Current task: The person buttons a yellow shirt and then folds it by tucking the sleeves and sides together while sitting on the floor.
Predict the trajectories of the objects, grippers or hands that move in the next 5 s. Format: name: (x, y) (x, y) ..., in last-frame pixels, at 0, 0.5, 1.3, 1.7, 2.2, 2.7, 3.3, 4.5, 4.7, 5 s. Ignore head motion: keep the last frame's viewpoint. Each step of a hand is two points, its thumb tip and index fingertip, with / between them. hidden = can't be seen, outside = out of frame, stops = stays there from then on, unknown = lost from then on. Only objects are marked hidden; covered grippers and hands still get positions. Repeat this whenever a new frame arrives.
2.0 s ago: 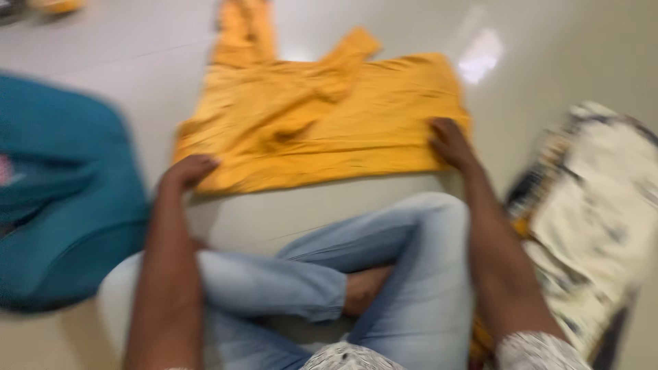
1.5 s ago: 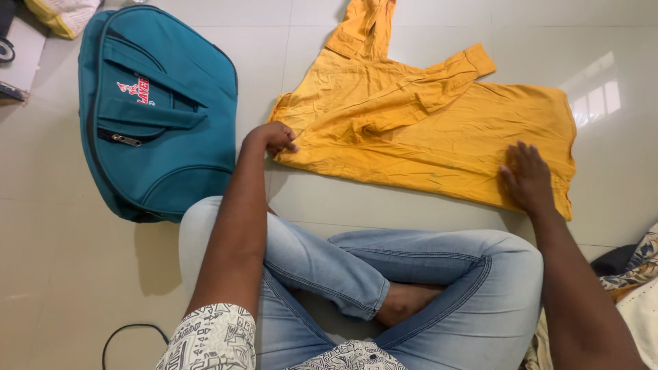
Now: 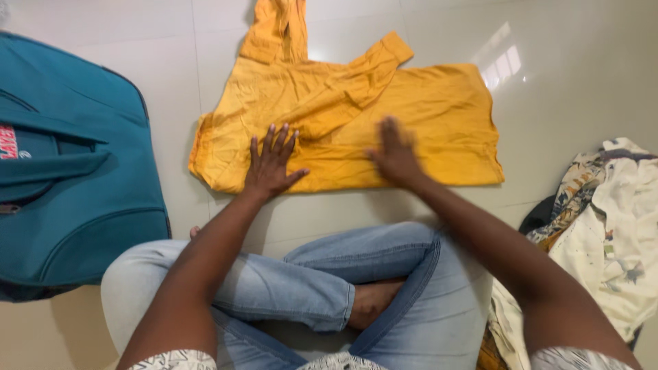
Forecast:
yellow long-sleeved shirt: (344, 125) (346, 122) (359, 123) (357, 127) (358, 129) (348, 146) (348, 146) (368, 129) (372, 135) (383, 137)
left hand: (307, 172)/(294, 133) (311, 175)/(294, 130) (341, 157)/(319, 126) (249, 157)/(218, 140) (252, 150)/(222, 135) (277, 218)/(272, 179) (281, 196)/(268, 177) (352, 91)/(343, 83) (355, 76)/(343, 73) (344, 198)/(368, 167)
right hand: (369, 153)/(382, 122) (405, 163)/(412, 130) (456, 153)/(473, 126) (456, 154)/(472, 126) (457, 150)/(474, 122) (367, 206)/(372, 166) (372, 157)/(382, 148) (365, 148)/(371, 140) (385, 142)/(389, 134) (406, 140)/(405, 146)

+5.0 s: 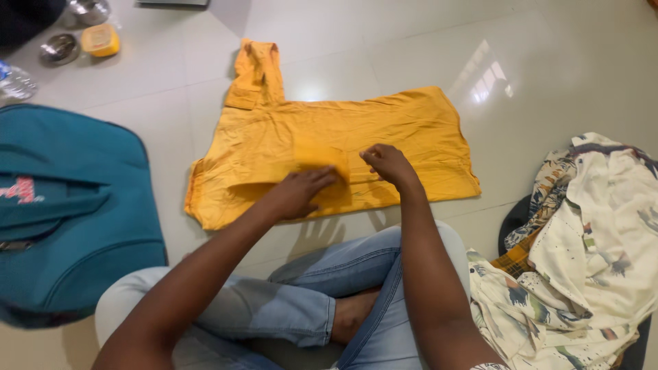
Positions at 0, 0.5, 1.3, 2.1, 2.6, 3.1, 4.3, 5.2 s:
yellow long-sleeved shirt: (331, 149) (293, 161) (295, 164) (314, 155) (320, 152) (315, 151) (315, 148) (315, 154)
left hand: (314, 209)/(332, 178) (246, 197)/(238, 183) (239, 191)/(241, 175) (248, 205)/(251, 202) (276, 203)/(280, 197) (281, 215)/(279, 197) (285, 154)/(274, 155) (251, 201)/(238, 196)
right hand: (362, 151)/(366, 157) (312, 190)/(313, 179) (341, 150)/(339, 136) (419, 171)/(430, 170) (417, 172)/(430, 167) (414, 171)/(426, 164) (417, 171)/(419, 163) (412, 178)/(425, 157)

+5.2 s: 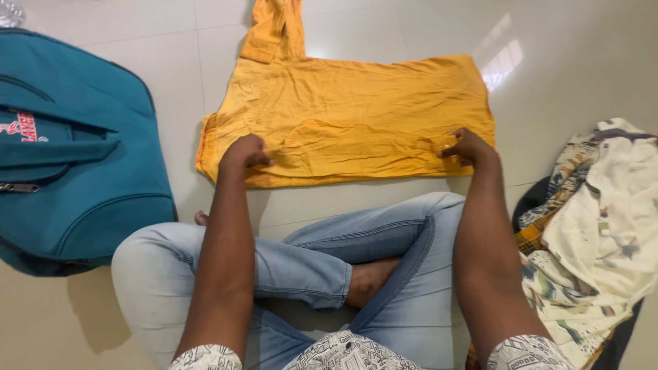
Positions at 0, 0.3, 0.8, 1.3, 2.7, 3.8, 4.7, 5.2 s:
left hand: (271, 165)/(258, 159) (268, 167)/(256, 156) (303, 139)/(295, 130) (253, 172)/(243, 160) (232, 186)/(230, 180) (263, 176)/(247, 173) (273, 156)/(252, 163) (294, 147)/(291, 132)
right hand: (438, 156)/(453, 136) (441, 154)/(455, 146) (443, 149)/(448, 143) (445, 156)/(458, 143) (447, 159)/(455, 150) (511, 148)/(512, 146) (433, 150)/(446, 140) (430, 153)/(443, 135)

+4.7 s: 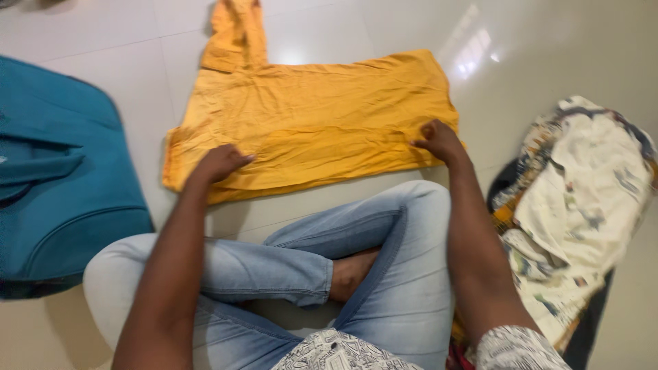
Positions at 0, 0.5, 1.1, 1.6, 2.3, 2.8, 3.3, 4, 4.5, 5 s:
left hand: (253, 160)/(233, 168) (273, 149)/(270, 134) (285, 140)/(282, 126) (340, 157)/(325, 129) (303, 151)/(286, 126) (226, 154)/(195, 150) (281, 156)/(262, 132) (256, 151)/(245, 125) (287, 158)/(280, 128) (287, 160)/(276, 127)
right hand: (412, 143)/(424, 133) (409, 147)/(420, 129) (395, 135)/(393, 119) (377, 163)/(369, 133) (374, 161)/(365, 132) (373, 163)/(364, 134) (373, 162)/(366, 132) (376, 154)/(372, 125) (381, 149)/(380, 120) (417, 124)/(434, 102)

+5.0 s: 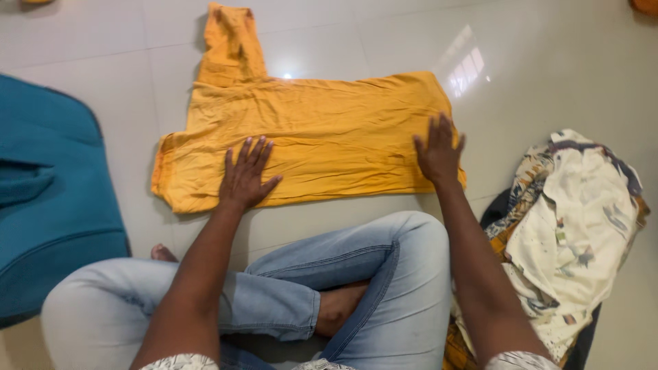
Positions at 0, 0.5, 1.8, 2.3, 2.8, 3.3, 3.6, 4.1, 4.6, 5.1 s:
yellow long-sleeved shirt: (311, 140) (309, 138) (308, 154) (308, 154) (308, 154) (299, 151) (298, 155) (302, 156) (302, 157) (307, 155)
left hand: (280, 177)/(269, 142) (220, 169)/(190, 148) (229, 219)/(219, 182) (225, 210)/(210, 200) (253, 214)/(260, 180) (230, 173)/(219, 149) (222, 158)/(208, 134) (222, 168)/(201, 140) (213, 161)/(194, 132) (214, 170)/(199, 139)
right hand: (416, 139)/(434, 116) (369, 171)/(364, 142) (370, 181)/(372, 147) (381, 174)/(387, 152) (370, 174)/(378, 161) (433, 90)/(436, 93) (427, 79)/(436, 72) (512, 84)/(519, 76) (418, 85)/(426, 90) (430, 75)/(444, 67)

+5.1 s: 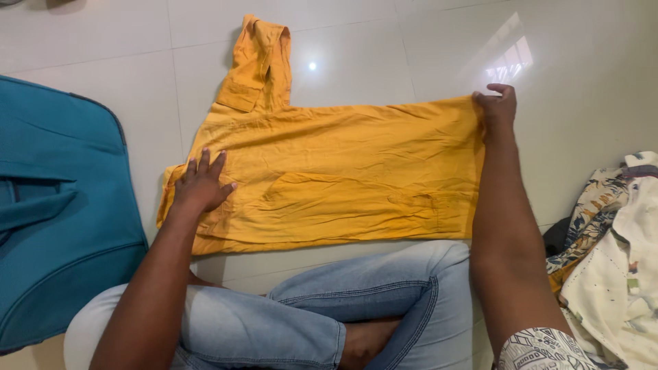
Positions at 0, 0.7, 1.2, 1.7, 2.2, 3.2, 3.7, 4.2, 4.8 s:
yellow long-sleeved shirt: (333, 175) (344, 173) (338, 169) (339, 185) (347, 187) (342, 181) (345, 189) (340, 190) (347, 182)
left hand: (236, 185)/(222, 152) (228, 112)/(202, 106) (208, 112)/(205, 111) (219, 175)/(219, 175) (231, 159)/(231, 164) (211, 141)/(212, 141) (236, 176)/(236, 178) (233, 178)/(227, 178) (214, 151)/(202, 155)
right hand: (474, 95)/(491, 86) (483, 90)/(484, 85) (505, 111)/(508, 99) (504, 180)/(503, 169) (501, 167)/(506, 166) (519, 125)/(523, 121) (508, 186)/(514, 179) (495, 185)/(503, 178) (344, 205)/(350, 190)

